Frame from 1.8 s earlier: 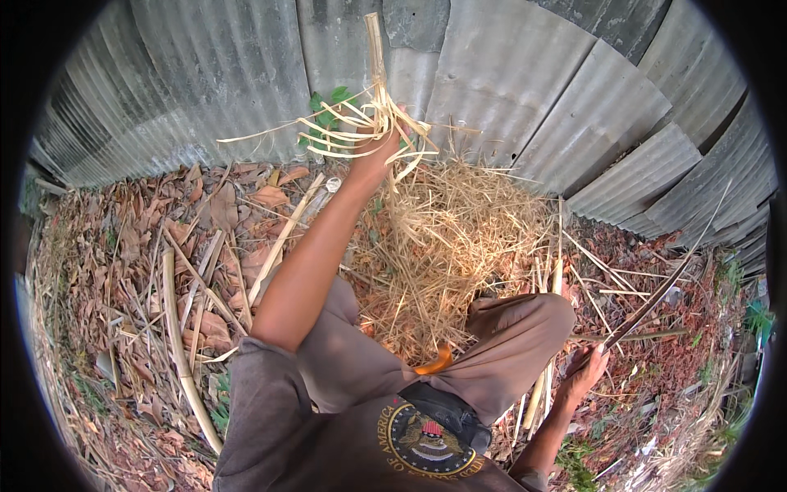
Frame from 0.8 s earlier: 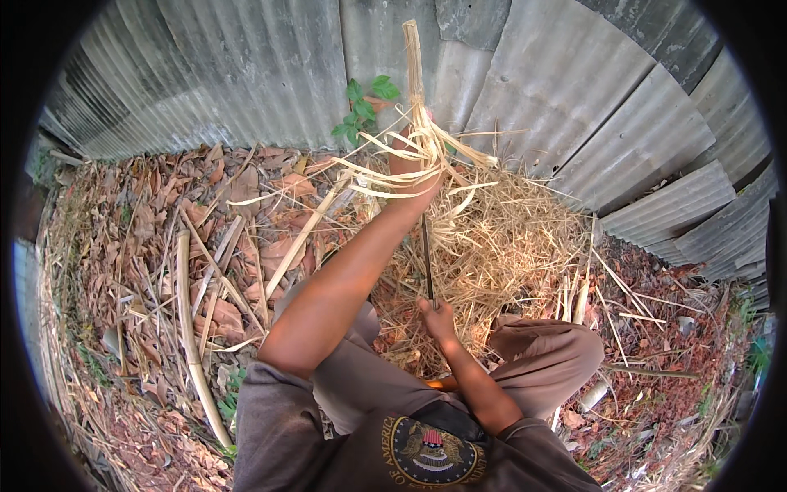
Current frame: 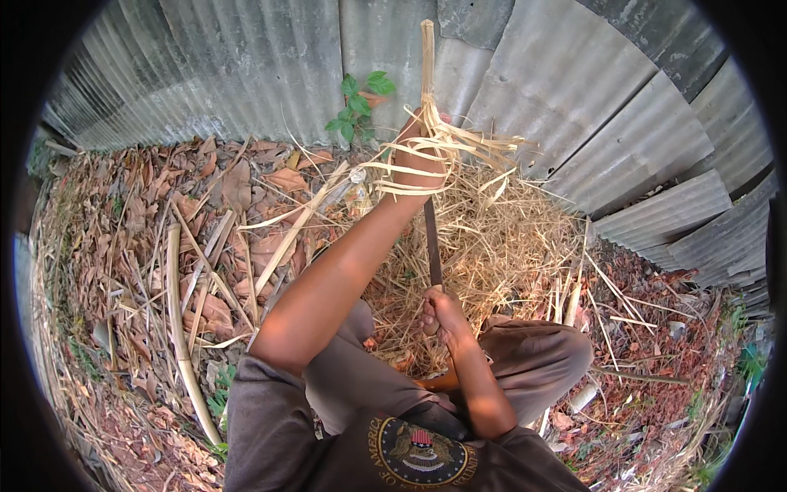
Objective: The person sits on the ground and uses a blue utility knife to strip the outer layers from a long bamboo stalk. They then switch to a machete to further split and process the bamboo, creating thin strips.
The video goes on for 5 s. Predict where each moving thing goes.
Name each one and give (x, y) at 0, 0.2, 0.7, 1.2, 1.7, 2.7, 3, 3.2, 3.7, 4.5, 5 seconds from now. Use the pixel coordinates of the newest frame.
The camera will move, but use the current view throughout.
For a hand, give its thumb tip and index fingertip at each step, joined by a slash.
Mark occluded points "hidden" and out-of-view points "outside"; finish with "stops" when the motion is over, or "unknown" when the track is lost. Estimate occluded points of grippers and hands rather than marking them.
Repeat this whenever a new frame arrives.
bamboo strip with curled shavings: (429, 127) (429, 128) (416, 131) (419, 149) (442, 173) (408, 153) (388, 148) (386, 146) (380, 120) (428, 127) (438, 123)
machete with wooden handle: (433, 246) (521, 197) (469, 210) (442, 240) (426, 252) (419, 288) (462, 215) (444, 211) (444, 249) (420, 265) (435, 245)
left hand: (444, 122)/(441, 116) (431, 119)/(435, 112) (430, 121)/(427, 100) (431, 122)/(444, 109) (450, 145)/(476, 147) (418, 129)/(436, 126) (402, 131)/(416, 130) (420, 129)/(426, 140) (413, 99)/(397, 120) (445, 105)/(444, 136) (467, 104)/(455, 133)
right hand: (425, 289)/(426, 297) (446, 265)/(445, 273) (440, 269)/(442, 277) (432, 287)/(433, 295) (418, 293)/(421, 295) (415, 316)/(418, 323) (433, 277)/(435, 281) (429, 277)/(432, 282) (427, 301)/(430, 306) (414, 306)/(416, 311) (434, 282)/(437, 287)

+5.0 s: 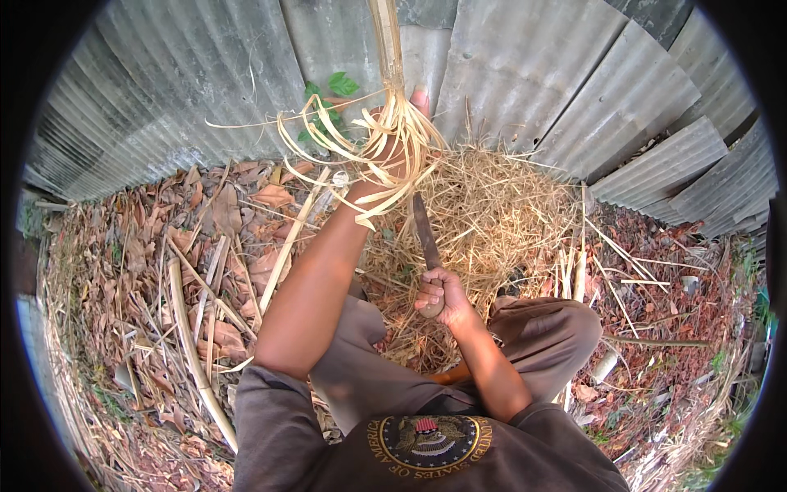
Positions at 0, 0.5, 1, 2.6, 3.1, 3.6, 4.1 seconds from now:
bamboo strip with curled shavings: (398, 119) (400, 114) (374, 114) (343, 96) (357, 105) (375, 98) (352, 106)
machete with wooden handle: (427, 240) (427, 231) (430, 251) (403, 243) (415, 218) (425, 257) (489, 201)
left hand: (424, 93)/(418, 125) (400, 84)/(404, 119) (391, 85)/(392, 129) (343, 79)/(348, 111) (362, 99)/(371, 107) (383, 108)/(387, 108) (359, 92)/(363, 119)
right hand: (431, 277)/(435, 282) (422, 282)/(424, 286) (433, 289)/(440, 295) (403, 295)/(405, 299) (412, 265)/(414, 269) (423, 288)/(423, 297) (415, 261)/(417, 268)

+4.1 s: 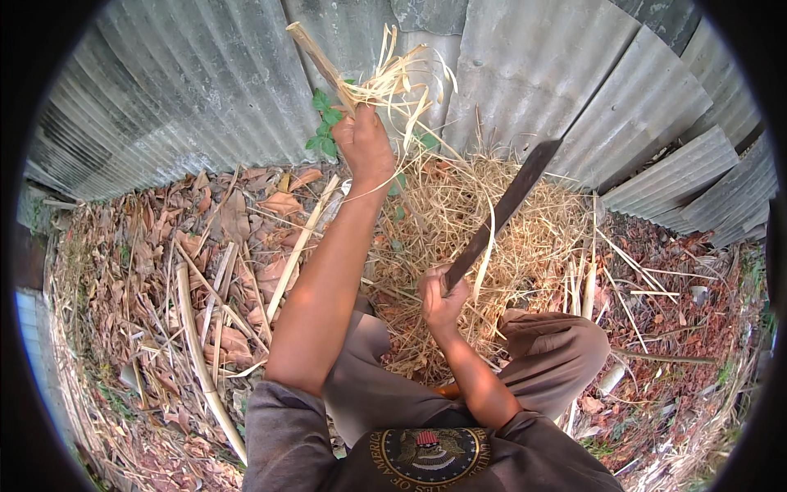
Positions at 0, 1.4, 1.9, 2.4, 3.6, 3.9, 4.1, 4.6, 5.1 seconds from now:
bamboo strip with curled shavings: (362, 114) (356, 123) (372, 120) (381, 121) (410, 124) (394, 120) (380, 121) (375, 112) (376, 119)
machete with wooden handle: (502, 214) (453, 254) (426, 220) (422, 239) (427, 260) (431, 259) (427, 256) (430, 246) (424, 280)
left hand: (369, 100)/(374, 128) (370, 107)/(379, 116) (386, 109)/(386, 119) (403, 104)/(405, 113) (433, 110)/(436, 128) (407, 109)/(404, 110) (398, 104)/(399, 108) (394, 95)/(403, 109) (390, 94)/(399, 108)
right hand: (425, 274)/(426, 281) (442, 312)/(445, 317) (421, 282)/(424, 283) (422, 280)/(422, 284) (420, 298)/(424, 307) (419, 303)/(428, 310) (419, 301)/(425, 303) (440, 285)/(434, 276) (428, 306)/(429, 308)

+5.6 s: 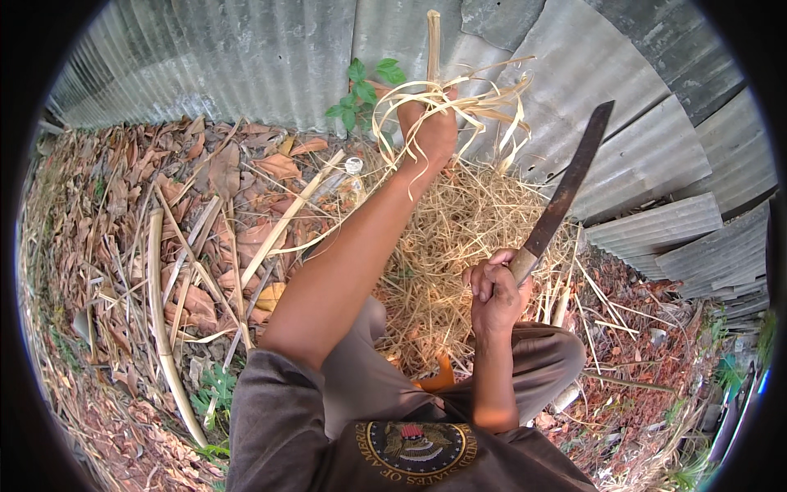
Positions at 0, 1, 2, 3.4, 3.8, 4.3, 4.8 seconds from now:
bamboo strip with curled shavings: (433, 102) (430, 109) (400, 105) (413, 109) (418, 109) (432, 109) (441, 115)
machete with wooden handle: (566, 194) (408, 259) (450, 228) (417, 233) (426, 258) (483, 208) (508, 203)
left hand: (456, 88)/(447, 99) (446, 81)/(443, 93) (411, 74)/(419, 87) (438, 90)/(448, 111) (446, 92)/(451, 115) (453, 97)/(458, 125) (459, 102)/(468, 125)
right hand: (485, 266)/(488, 262) (408, 291)/(404, 290) (449, 264)/(450, 263) (412, 287)/(410, 288) (417, 275)/(414, 281) (435, 267)/(433, 267) (430, 265)/(432, 264)

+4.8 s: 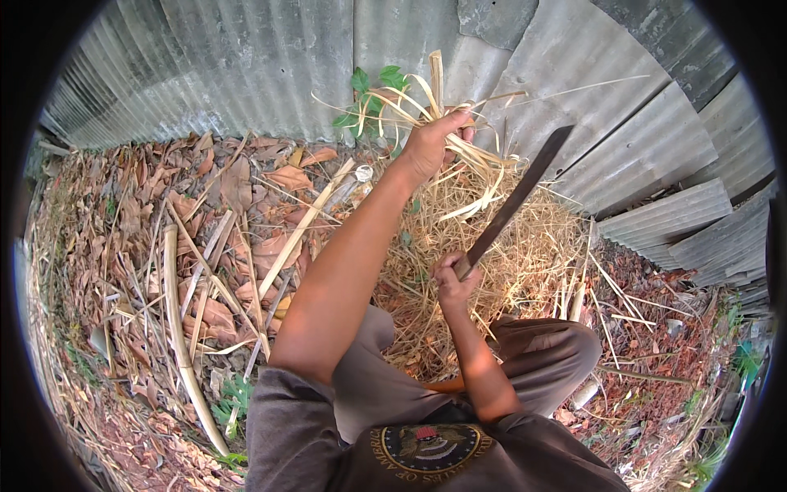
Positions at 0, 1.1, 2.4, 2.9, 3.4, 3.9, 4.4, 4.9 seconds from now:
bamboo strip with curled shavings: (439, 123) (443, 128) (423, 126) (434, 95) (450, 102) (436, 101) (425, 101) (411, 104)
machete with wooden handle: (513, 203) (492, 203) (444, 239) (562, 194) (439, 269) (445, 268) (453, 261) (498, 212)
left hand: (455, 108)/(466, 131) (467, 115)/(473, 140) (451, 102)/(457, 130) (472, 71)/(475, 118) (468, 78)/(472, 119) (457, 58)/(466, 106) (447, 61)/(460, 103) (421, 63)/(438, 101)
right hand: (441, 270)/(443, 269) (477, 268)/(475, 268) (457, 271)/(457, 271) (505, 298)/(506, 286) (442, 305)/(440, 306) (457, 297)/(457, 298) (461, 297)/(460, 296) (469, 290)/(470, 288)

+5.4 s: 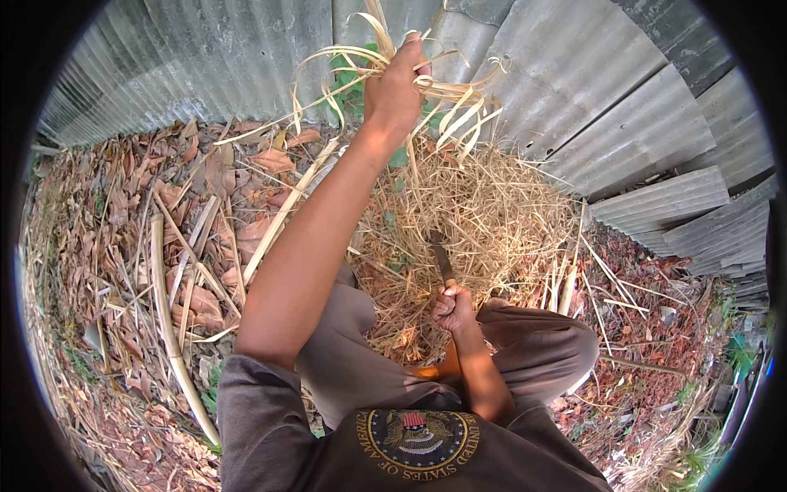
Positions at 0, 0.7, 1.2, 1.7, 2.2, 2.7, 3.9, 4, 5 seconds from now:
bamboo strip with curled shavings: (395, 74) (397, 83) (365, 91) (346, 98) (393, 87) (374, 81) (343, 98) (344, 98) (335, 107)
machete with wooden handle: (443, 261) (431, 275) (415, 264) (426, 265) (465, 219) (437, 226) (395, 256) (409, 262) (390, 230)
left hand: (418, 45)/(428, 75) (398, 46)/(398, 65) (365, 56)/(375, 68) (329, 47)/(352, 62) (401, 47)/(413, 87) (373, 50)/(391, 65) (332, 67)/(349, 73) (335, 66)/(351, 73) (330, 68)/(342, 73)
right hand: (445, 292)/(446, 291) (423, 305)/(420, 311) (404, 297)/(404, 301) (421, 301)/(419, 307) (441, 284)/(442, 282) (421, 290)/(422, 292) (393, 295)/(393, 303) (398, 297)/(398, 304) (385, 298)/(387, 301)

